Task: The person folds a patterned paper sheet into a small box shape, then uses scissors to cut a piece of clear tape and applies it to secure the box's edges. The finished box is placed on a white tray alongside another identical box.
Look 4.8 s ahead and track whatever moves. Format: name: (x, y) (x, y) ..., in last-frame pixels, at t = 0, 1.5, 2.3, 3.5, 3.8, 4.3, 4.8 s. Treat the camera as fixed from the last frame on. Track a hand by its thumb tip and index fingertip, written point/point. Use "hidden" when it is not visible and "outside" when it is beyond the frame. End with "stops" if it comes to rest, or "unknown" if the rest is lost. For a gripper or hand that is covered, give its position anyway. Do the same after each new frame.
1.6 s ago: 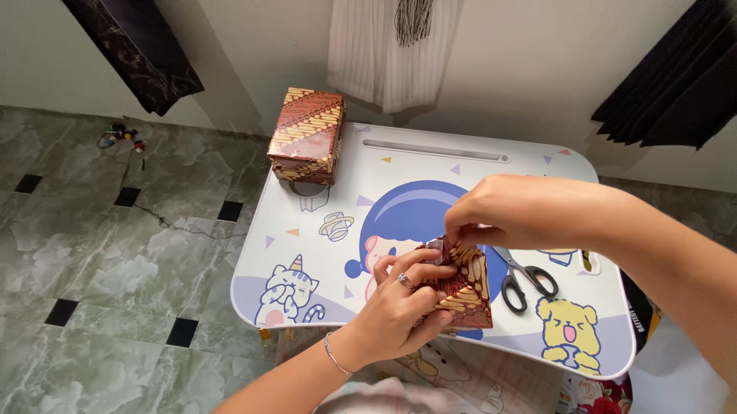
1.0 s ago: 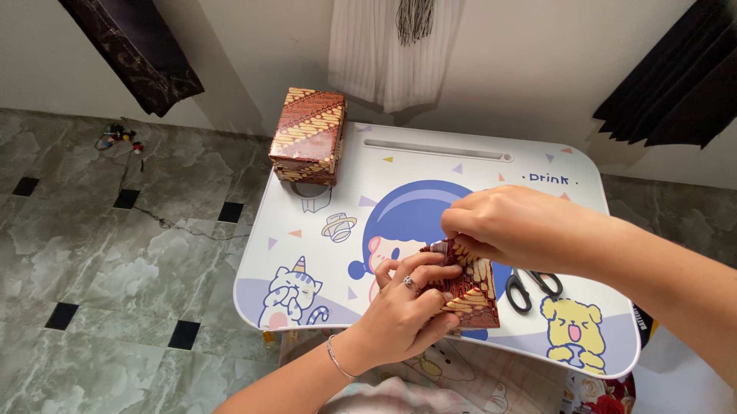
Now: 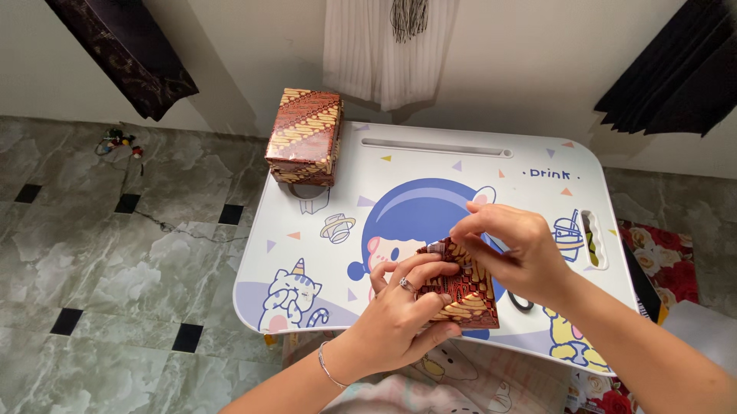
partly wrapped batik paper box: (462, 287) (454, 295) stops
left hand: (459, 334)/(435, 312) (453, 254)/(465, 243) (464, 258)/(452, 251) (431, 263)/(435, 259) (435, 265)/(442, 261) (434, 265)/(436, 260) (440, 267)/(438, 267)
right hand: (466, 240)/(460, 236) (460, 259)/(456, 252) (457, 258)/(453, 255) (470, 268)/(466, 263) (476, 273)/(467, 267) (461, 277)/(455, 263) (464, 287)/(456, 273)

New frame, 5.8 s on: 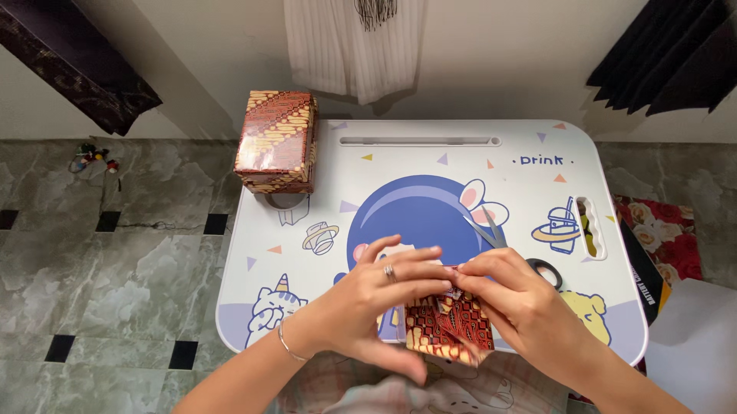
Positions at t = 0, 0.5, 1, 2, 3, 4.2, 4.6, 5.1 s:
partly wrapped batik paper box: (447, 319) (446, 318) (445, 310) (440, 307) (439, 308) (438, 306) (435, 302) (441, 301)
left hand: (416, 379)/(443, 288) (428, 357)/(443, 305) (431, 357)/(442, 303) (433, 330)/(423, 331) (428, 321)/(423, 293) (433, 346)/(427, 337) (451, 345)/(457, 324) (434, 355)/(441, 312)
right hand: (481, 310)/(456, 276) (498, 374)/(458, 287) (466, 371)/(460, 320) (464, 314)/(454, 301) (443, 305)/(431, 269) (438, 283)/(442, 268) (438, 275)/(440, 264) (442, 275)/(440, 264)

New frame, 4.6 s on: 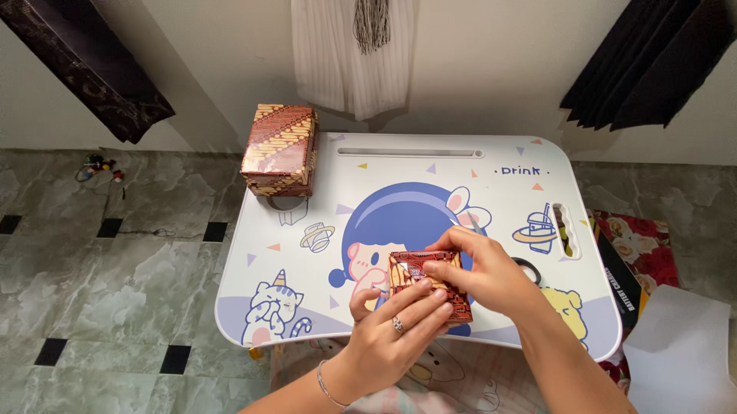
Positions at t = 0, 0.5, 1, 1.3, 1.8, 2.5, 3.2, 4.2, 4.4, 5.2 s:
partly wrapped batik paper box: (428, 290) (435, 291) (433, 292) (430, 292) (433, 291) (432, 293) (435, 284) (430, 276) (426, 281) (421, 277)
left hand: (443, 327)/(448, 305) (427, 335)/(433, 294) (437, 334)/(438, 288) (432, 326)/(434, 286) (428, 304)/(435, 289) (430, 284)/(429, 275) (398, 306)/(391, 241) (411, 280)/(396, 242) (399, 274)/(382, 229) (402, 261)/(388, 246)
right hand: (431, 267)/(434, 259) (435, 266)/(434, 258) (435, 264)/(436, 256) (465, 284)/(443, 238) (455, 302)/(442, 251) (443, 283)/(438, 250) (444, 319)/(445, 276) (454, 218)/(428, 232) (439, 235)/(410, 245) (437, 333)/(438, 294)

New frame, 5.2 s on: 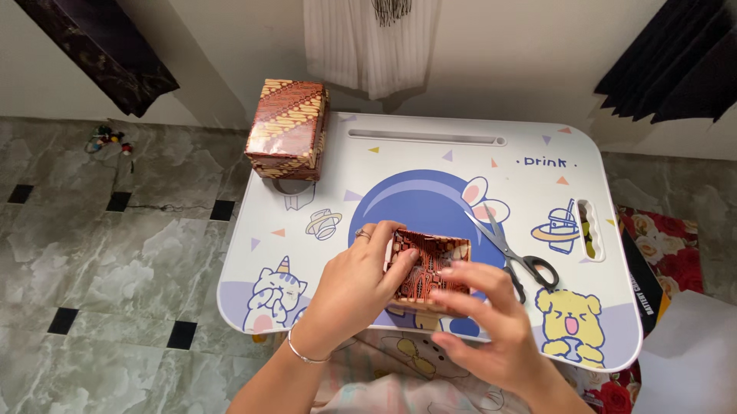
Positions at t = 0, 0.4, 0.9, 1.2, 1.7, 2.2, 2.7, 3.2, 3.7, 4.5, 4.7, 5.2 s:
small roll of clear tape: hidden hidden hidden hidden hidden hidden hidden hidden hidden (292, 337) (284, 351) (281, 359)
left hand: (410, 254)/(397, 237) (419, 332)/(417, 275) (422, 325)/(428, 267) (425, 323)/(429, 274) (425, 329)/(438, 276) (425, 325)/(428, 278) (422, 320)/(430, 273) (418, 317)/(430, 268) (269, 300)/(263, 276) (306, 337)/(281, 334) (296, 336)/(284, 334) (294, 343)/(290, 342)
right hand: (443, 331)/(447, 292) (446, 320)/(444, 296) (442, 333)/(447, 285) (443, 321)/(450, 280) (439, 322)/(448, 284) (436, 320)/(452, 283) (445, 318)/(448, 274) (443, 319)/(443, 272) (472, 323)/(452, 276) (483, 289)/(458, 270) (482, 294)/(455, 273) (481, 295)/(453, 271)

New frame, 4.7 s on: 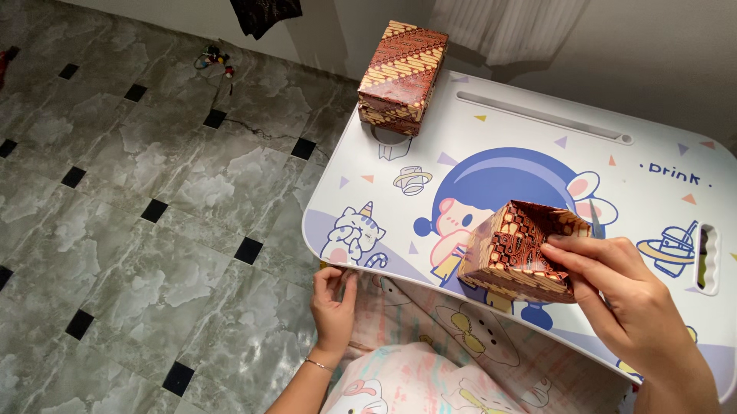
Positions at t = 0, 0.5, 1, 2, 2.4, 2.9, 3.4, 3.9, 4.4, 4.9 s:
partly wrapped batik paper box: (524, 253) (525, 251) (528, 250) (545, 241) (555, 232) (557, 241) (545, 240) (546, 261) stops
small roll of clear tape: (341, 287) (340, 291) (328, 274) (503, 212) (499, 227) (474, 239) (464, 215) (491, 274) (522, 192) (523, 196)
left hand: (354, 277)/(343, 271) (355, 281)/(351, 279) (344, 271)/(343, 268) (537, 240)/(511, 201) (544, 232)/(502, 202) (513, 239)/(484, 219) (489, 210)/(484, 191) (524, 280)/(515, 261) (563, 217)/(542, 180) (550, 226)/(542, 186)
right hand: (578, 280)/(553, 250) (576, 281)/(551, 248) (568, 282)/(548, 249) (570, 291)/(554, 236) (549, 294)/(592, 255) (566, 278)/(567, 231) (558, 258)/(556, 234) (566, 284)/(550, 249) (573, 300)/(544, 254) (571, 299)/(551, 251)

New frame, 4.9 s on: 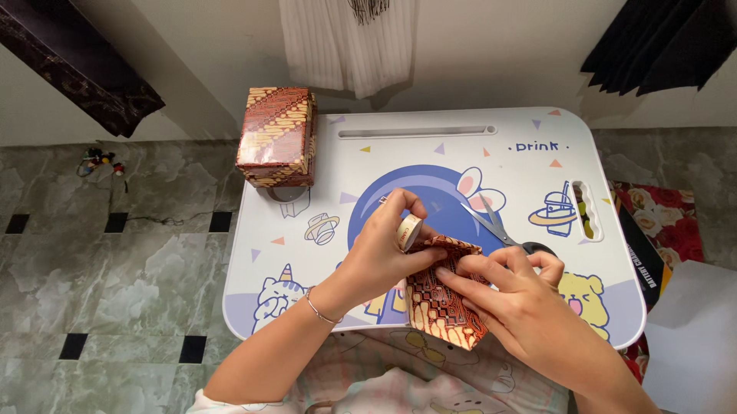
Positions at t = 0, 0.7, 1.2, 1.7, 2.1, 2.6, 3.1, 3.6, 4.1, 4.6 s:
small roll of clear tape: (409, 232) (402, 234) (365, 281) (406, 306) (409, 291) (421, 294) (425, 295) (425, 296) (426, 297) (393, 290)
left hand: (440, 251)/(420, 218) (436, 254)/(412, 219) (389, 292)/(380, 265) (415, 321)/(425, 298) (418, 301)/(424, 283) (430, 306)/(431, 285) (432, 309)/(424, 292) (429, 310)/(426, 286) (430, 309)/(428, 286) (399, 308)/(403, 273)

